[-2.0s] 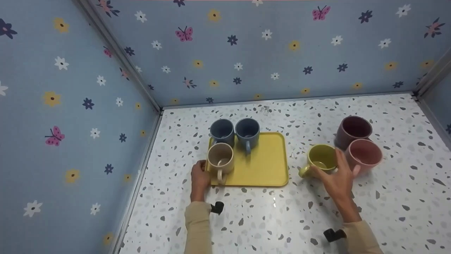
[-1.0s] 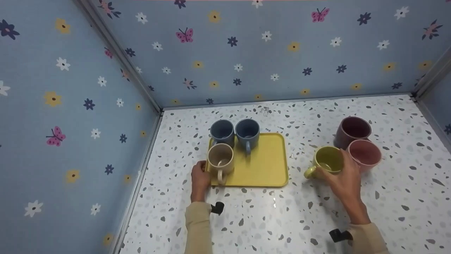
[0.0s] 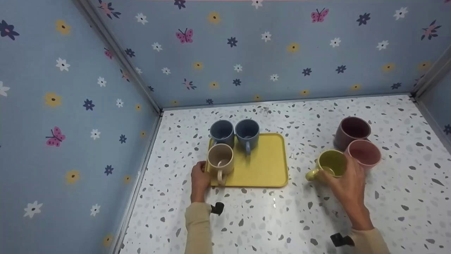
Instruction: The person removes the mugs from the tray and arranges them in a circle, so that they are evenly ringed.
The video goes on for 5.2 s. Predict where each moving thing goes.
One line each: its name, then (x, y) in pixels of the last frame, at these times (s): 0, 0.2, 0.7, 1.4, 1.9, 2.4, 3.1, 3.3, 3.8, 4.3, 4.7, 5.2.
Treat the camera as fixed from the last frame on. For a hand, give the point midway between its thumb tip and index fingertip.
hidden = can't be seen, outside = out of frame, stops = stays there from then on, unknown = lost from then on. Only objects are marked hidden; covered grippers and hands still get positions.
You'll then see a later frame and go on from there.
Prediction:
right hand: (326, 159) (327, 159) (328, 161) (334, 163) (334, 163) (335, 161) (323, 151) (314, 149) (294, 149) (278, 148) (262, 151) (246, 153)

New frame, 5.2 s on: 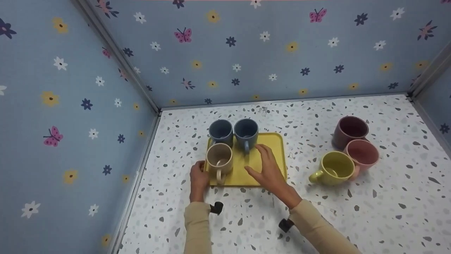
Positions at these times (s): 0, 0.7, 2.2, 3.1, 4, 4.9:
beige mug: (219, 159) (219, 159) (219, 159) (219, 159) (229, 161) (260, 158)
right hand: (245, 152) (233, 153) (218, 151) (215, 151) (225, 154) (257, 151)

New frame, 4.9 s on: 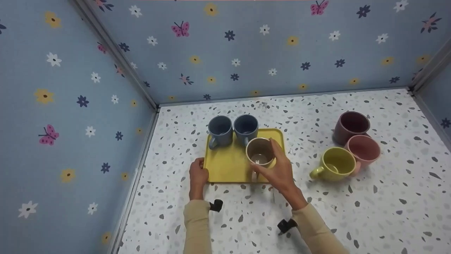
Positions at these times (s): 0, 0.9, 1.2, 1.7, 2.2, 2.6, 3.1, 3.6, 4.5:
beige mug: (260, 155) (284, 153) (290, 153) (293, 151) (296, 152) (299, 149) (301, 150) (302, 151) (306, 151)
right hand: (257, 148) (281, 145) (286, 144) (291, 143) (293, 142) (297, 140) (299, 140) (297, 141) (302, 142)

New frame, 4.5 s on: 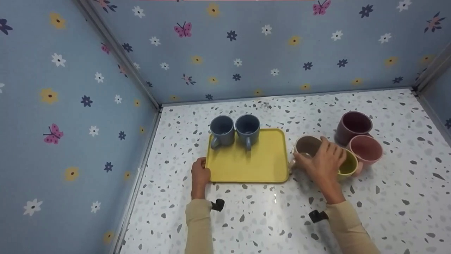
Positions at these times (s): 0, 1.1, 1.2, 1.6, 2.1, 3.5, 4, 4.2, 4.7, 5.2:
right hand: (304, 142) (304, 142) (303, 142) (293, 140) (283, 138) (254, 125) (250, 125) (248, 126) (246, 122) (244, 121)

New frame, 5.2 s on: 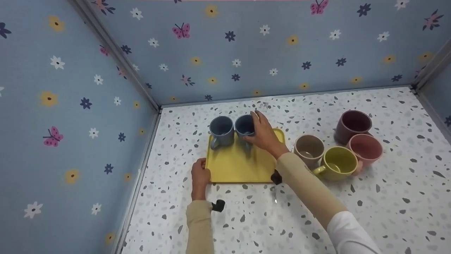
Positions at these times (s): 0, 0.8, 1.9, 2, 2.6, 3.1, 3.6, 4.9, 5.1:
blue mug: (247, 128) (247, 129) (258, 127) (260, 127) (272, 124) (282, 121) (293, 122) (304, 125) (304, 125)
right hand: (243, 121) (242, 121) (253, 119) (254, 118) (267, 113) (278, 110) (290, 111) (301, 115) (301, 115)

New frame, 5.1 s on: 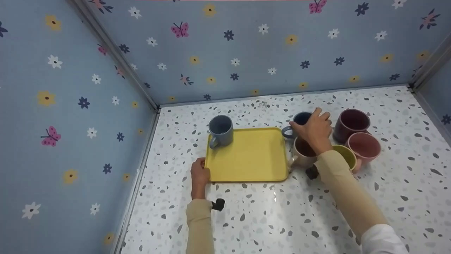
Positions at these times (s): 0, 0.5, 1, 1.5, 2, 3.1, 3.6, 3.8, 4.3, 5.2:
right hand: (299, 114) (298, 116) (300, 118) (302, 120) (291, 114) (241, 114) (231, 120) (231, 121) (232, 120) (220, 121)

